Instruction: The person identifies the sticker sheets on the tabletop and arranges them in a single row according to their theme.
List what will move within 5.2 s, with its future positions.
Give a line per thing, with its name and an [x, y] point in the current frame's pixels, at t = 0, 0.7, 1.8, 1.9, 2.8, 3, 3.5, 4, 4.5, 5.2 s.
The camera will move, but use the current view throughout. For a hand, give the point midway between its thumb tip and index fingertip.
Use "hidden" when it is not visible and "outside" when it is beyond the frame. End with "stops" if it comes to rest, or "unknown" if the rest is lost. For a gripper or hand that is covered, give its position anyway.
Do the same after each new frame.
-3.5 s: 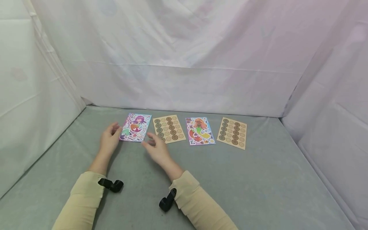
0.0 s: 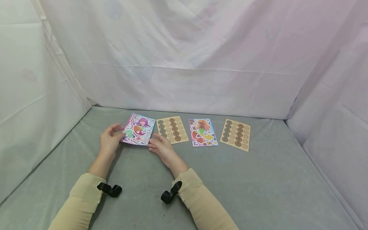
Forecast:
purple-haired mermaid sticker sheet: [139, 130] [142, 129] [137, 130] [136, 131] [131, 137] [131, 139] [128, 146] [126, 152] [124, 158] [124, 163]
left hand: [121, 129] [124, 129] [121, 126] [120, 127] [118, 132] [118, 134] [115, 142] [112, 148] [111, 151] [110, 155]
right hand: [151, 137] [154, 135] [151, 135] [150, 135] [147, 139] [147, 142] [143, 148] [141, 154] [140, 158] [140, 163]

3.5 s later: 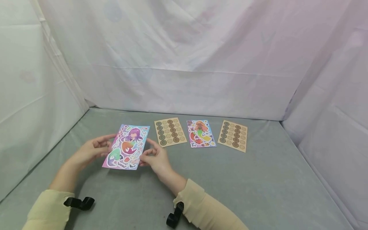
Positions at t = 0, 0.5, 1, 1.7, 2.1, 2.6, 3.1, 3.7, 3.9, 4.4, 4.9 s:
purple-haired mermaid sticker sheet: [127, 147] [125, 153] [124, 159] [123, 165] [123, 166] [122, 168] [121, 168] stops
left hand: [113, 143] [111, 149] [109, 152] [108, 157] [109, 158] [109, 159] stops
right hand: [142, 149] [140, 155] [139, 159] [139, 164] [138, 165] [138, 166] [136, 166] [135, 166] stops

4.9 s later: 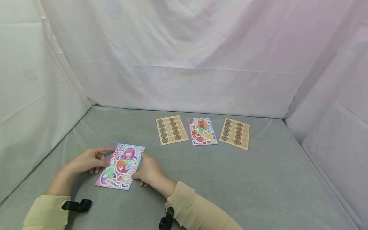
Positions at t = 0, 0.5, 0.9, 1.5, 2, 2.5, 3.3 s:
left hand: [111, 158] [112, 158] [111, 154] [115, 145] [119, 135] [132, 124] [152, 115]
right hand: [136, 166] [135, 166] [134, 166] [136, 161] [140, 151] [150, 137] [165, 126]

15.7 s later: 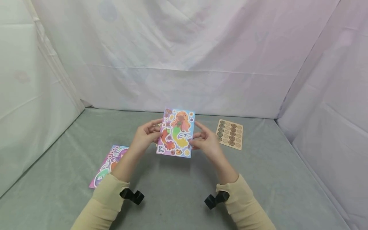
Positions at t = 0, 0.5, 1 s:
orange-haired mermaid sticker sheet: [176, 133] [174, 137] [170, 143]
left hand: [162, 127] [160, 132] [156, 139]
right hand: [192, 132] [191, 137] [187, 143]

